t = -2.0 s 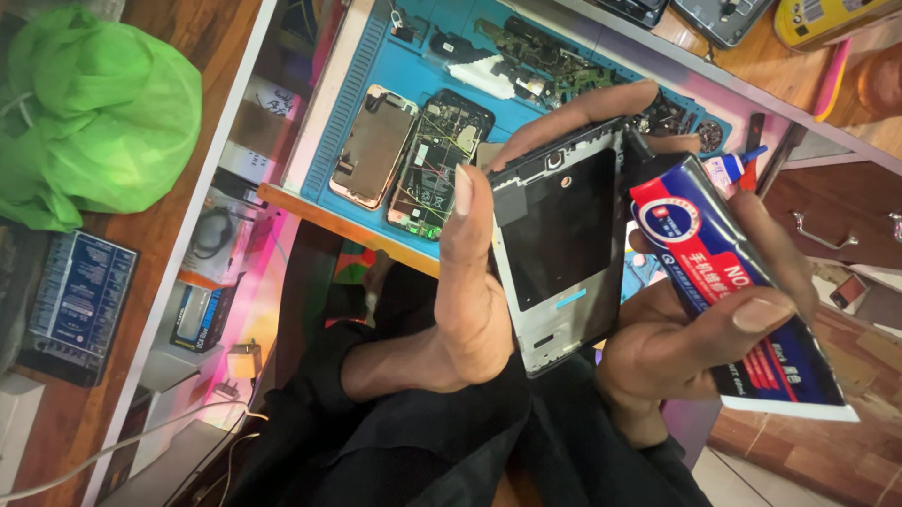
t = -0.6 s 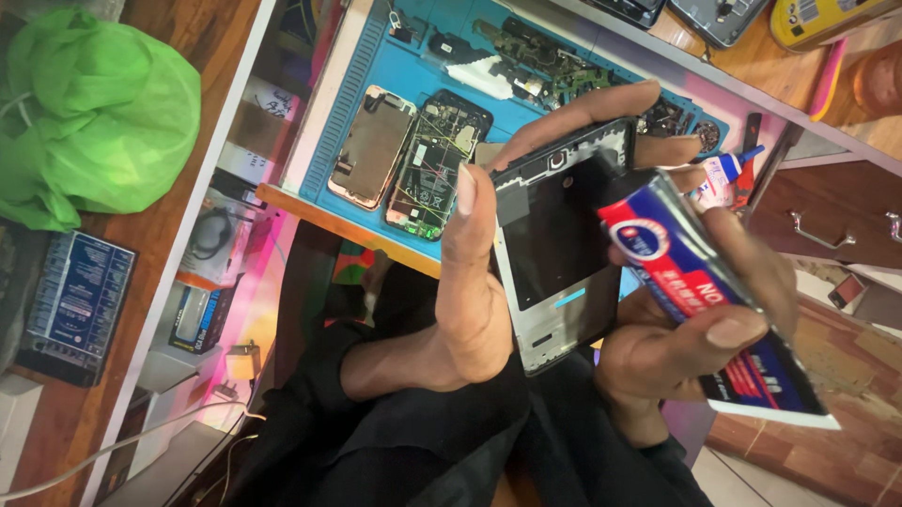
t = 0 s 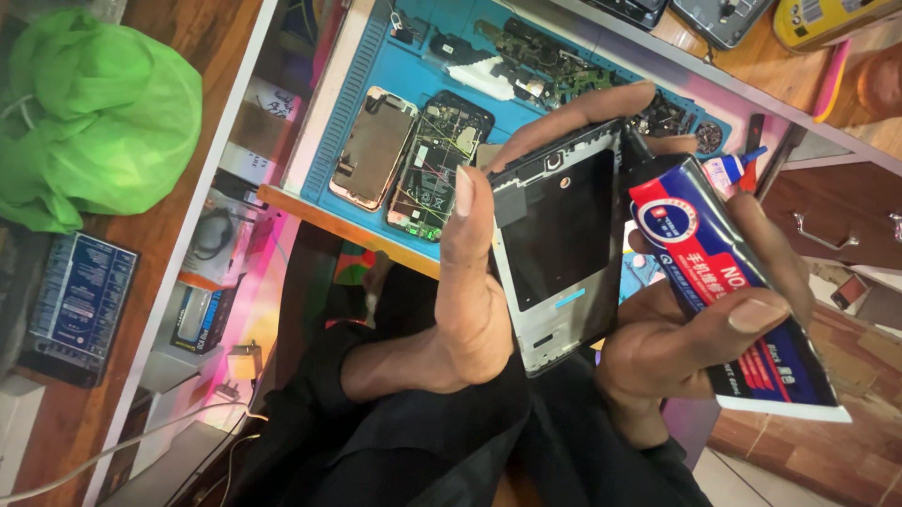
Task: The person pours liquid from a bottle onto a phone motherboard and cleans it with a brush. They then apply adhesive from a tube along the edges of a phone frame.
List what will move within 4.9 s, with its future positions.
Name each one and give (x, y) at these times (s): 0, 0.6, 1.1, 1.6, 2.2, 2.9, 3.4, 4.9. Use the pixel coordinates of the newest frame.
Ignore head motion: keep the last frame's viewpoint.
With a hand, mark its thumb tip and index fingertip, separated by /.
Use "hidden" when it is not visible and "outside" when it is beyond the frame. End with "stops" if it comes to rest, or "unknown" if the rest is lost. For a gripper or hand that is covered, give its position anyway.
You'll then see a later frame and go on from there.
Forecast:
black and silver phone frame: (561, 246) (559, 247) (559, 248) (559, 247) (558, 247) (552, 245) (550, 247) (608, 186)
blue and red adhesive tube: (723, 284) (717, 288) (713, 290) (716, 286) (711, 287) (708, 287) (702, 291) (664, 321)
left hand: (447, 176)/(620, 136) (447, 181)/(614, 134) (448, 184)/(615, 133) (455, 187)/(610, 135) (449, 192)/(606, 132) (432, 186)/(601, 129) (433, 198)/(597, 132) (540, 112)/(652, 124)
right hand: (765, 312)/(739, 216) (763, 311)/(733, 217) (760, 311)/(734, 219) (757, 319)/(730, 218) (756, 305)/(728, 218) (739, 313)/(727, 219) (738, 311)/(721, 224) (714, 349)/(679, 252)

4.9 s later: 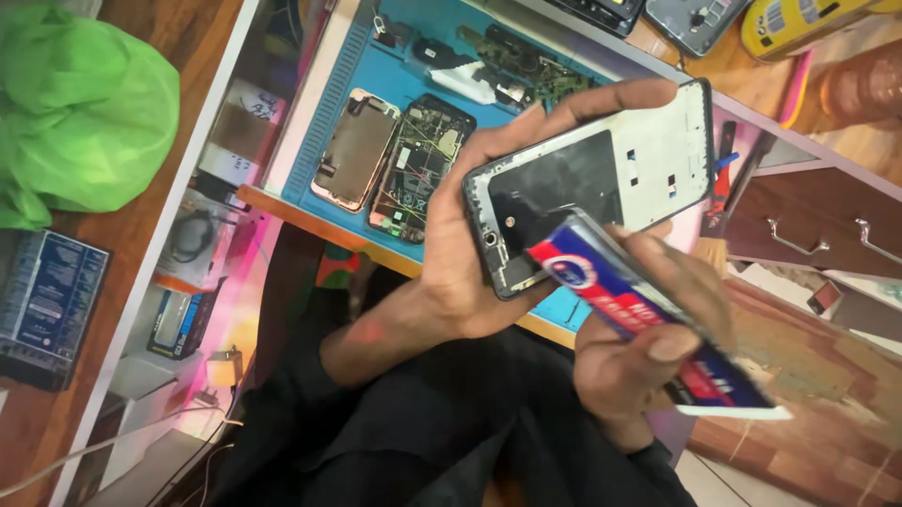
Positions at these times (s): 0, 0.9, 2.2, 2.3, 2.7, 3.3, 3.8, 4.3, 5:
black and silver phone frame: (592, 183) (598, 172) (594, 175) (592, 176) (589, 173) (583, 170) stops
blue and red adhesive tube: (648, 317) (617, 315) (616, 309) (624, 301) (624, 299) (626, 292) (632, 288) stops
left hand: (524, 109)/(635, 122) (521, 122)/(639, 111) (526, 117)/(636, 119) (525, 118)/(636, 119) (521, 120)/(629, 120) (515, 119)/(619, 119) (515, 118)/(620, 120) (513, 111)/(612, 115) (511, 117)/(610, 117)
right hand: (697, 343)/(663, 249) (636, 321)/(616, 237) (641, 315)/(610, 235) (645, 310)/(613, 233) (646, 304)/(615, 230) (650, 299)/(619, 226) (655, 291)/(621, 223) (664, 281)/(627, 219) (659, 281)/(623, 215)

